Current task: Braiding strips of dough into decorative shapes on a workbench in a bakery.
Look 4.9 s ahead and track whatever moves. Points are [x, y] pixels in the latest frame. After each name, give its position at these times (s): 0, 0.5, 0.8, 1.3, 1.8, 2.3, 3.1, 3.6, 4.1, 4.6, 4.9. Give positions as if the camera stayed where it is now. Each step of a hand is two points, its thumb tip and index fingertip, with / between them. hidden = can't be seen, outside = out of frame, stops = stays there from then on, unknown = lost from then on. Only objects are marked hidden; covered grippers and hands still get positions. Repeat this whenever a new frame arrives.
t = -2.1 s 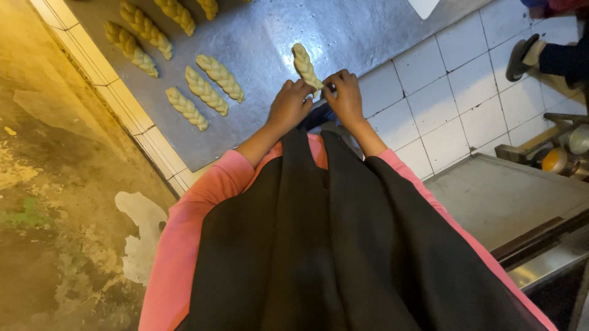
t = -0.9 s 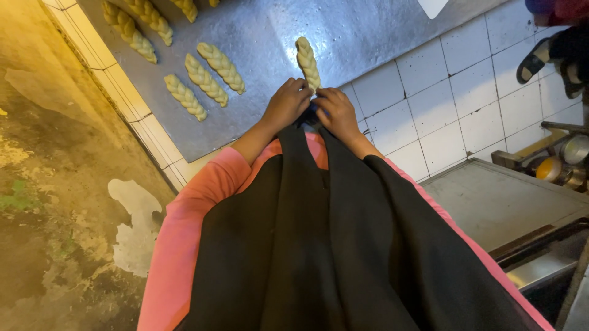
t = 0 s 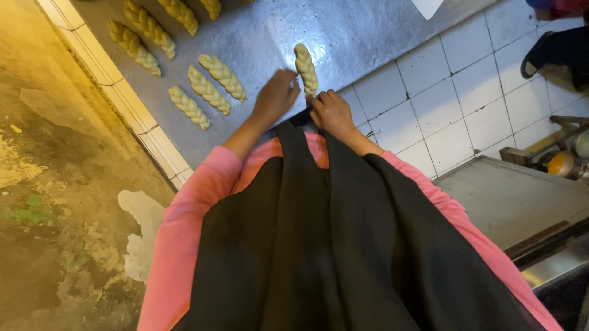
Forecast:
braided dough piece: [306, 70] [306, 76] [268, 53] [231, 51] [225, 52] stops
piece of yellow dough: hidden hidden hidden outside outside outside [299, 43] [308, 41] [317, 40] [313, 60] [285, 59]
left hand: [299, 88]/[297, 80] [303, 61]/[295, 61] [262, 22]/[259, 23] [214, 26]/[212, 23] [218, 36]/[203, 10] [273, 75]/[245, 49] [335, 66]/[321, 37] [332, 8]/outside [330, 56]/[313, 24] [301, 75]/[299, 68] [300, 80]/[294, 73]
right hand: [312, 110]/[307, 98] [317, 98]/[320, 93] [288, 77]/[287, 72] [256, 86]/[249, 74] outside [333, 45]/[318, 32] [302, 50]/[301, 14] [305, 40]/outside [329, 65]/[330, 20] [339, 32]/[336, 29] [300, 23]/[297, 22]

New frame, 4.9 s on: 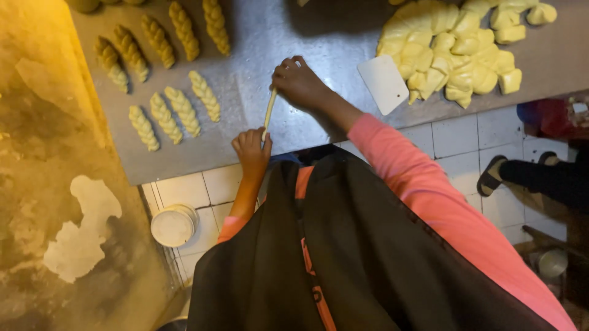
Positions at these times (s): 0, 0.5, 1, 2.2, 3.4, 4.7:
white plastic dough scraper: [383, 84] [382, 73] [424, 142] [437, 143] [356, 63] [489, 48]
piece of yellow dough: [270, 110] [278, 91] hidden [307, 105] stops
piece of yellow dough: hidden hidden hidden [397, 96] [364, 97] [390, 74]
left hand: [268, 135]/[264, 129] [292, 114]/[285, 94] [463, 57]/[489, 44] [399, 109]/[395, 90] [366, 104]/[368, 93] [339, 52]/[335, 50]
right hand: [275, 90]/[274, 88] [382, 96]/[409, 75] [425, 147]/[437, 141] [450, 146]/[464, 139] [370, 77]/[375, 41] [383, 79]/[378, 72]

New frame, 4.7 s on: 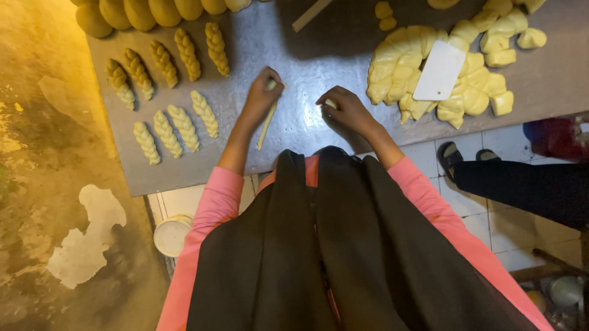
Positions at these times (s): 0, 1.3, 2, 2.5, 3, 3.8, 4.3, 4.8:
piece of yellow dough: [330, 104] [331, 107] [333, 127] [317, 126] [289, 130] [280, 134] [281, 129] [281, 129]
piece of yellow dough: [272, 85] [259, 67] [259, 67] [259, 67] [259, 67] [259, 67] [290, 88] [320, 107]
left hand: [282, 86]/[278, 83] [335, 120]/[337, 96] [316, 148]/[322, 123] [312, 123]/[309, 99] [283, 116]/[284, 109] [283, 124]/[280, 106] [265, 82]/[268, 72] [314, 119]/[314, 101]
right hand: [325, 109]/[320, 103] [303, 114]/[311, 76] [321, 157]/[329, 127] [321, 129]/[324, 106] [307, 147]/[307, 140] [287, 163]/[292, 150] [313, 122]/[312, 120] [312, 113]/[329, 87]

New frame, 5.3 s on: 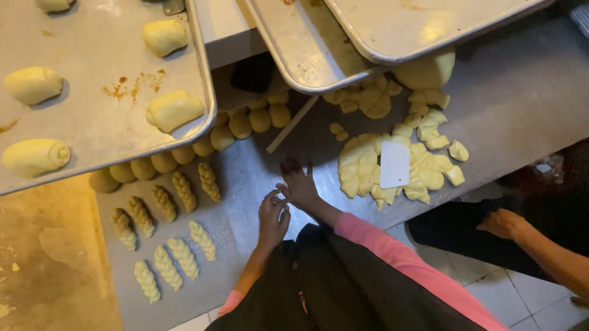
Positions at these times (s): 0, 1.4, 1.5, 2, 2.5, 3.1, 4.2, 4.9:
piece of yellow dough: [254, 239] [254, 239] [254, 239] [254, 239] [254, 239] [254, 239] [254, 239] [267, 229]
piece of yellow dough: [256, 222] [256, 222] [256, 222] [256, 222] [256, 222] [252, 223] [256, 227] [242, 202]
piece of yellow dough: hidden hidden hidden [283, 174] [275, 202] [276, 212] [264, 203] [273, 197]
left hand: [287, 209]/[288, 199] [297, 174]/[293, 154] [292, 176]/[289, 156] [268, 194]/[269, 174] [262, 227]/[258, 222] [264, 248]/[261, 239] [251, 235]/[237, 224] [239, 201]/[236, 200]
right hand: [278, 187]/[282, 162] [276, 190]/[280, 158] [276, 193]/[284, 158] [291, 188]/[292, 168] [280, 185]/[278, 182] [254, 197]/[253, 195] [262, 212]/[273, 207] [268, 195]/[262, 198]

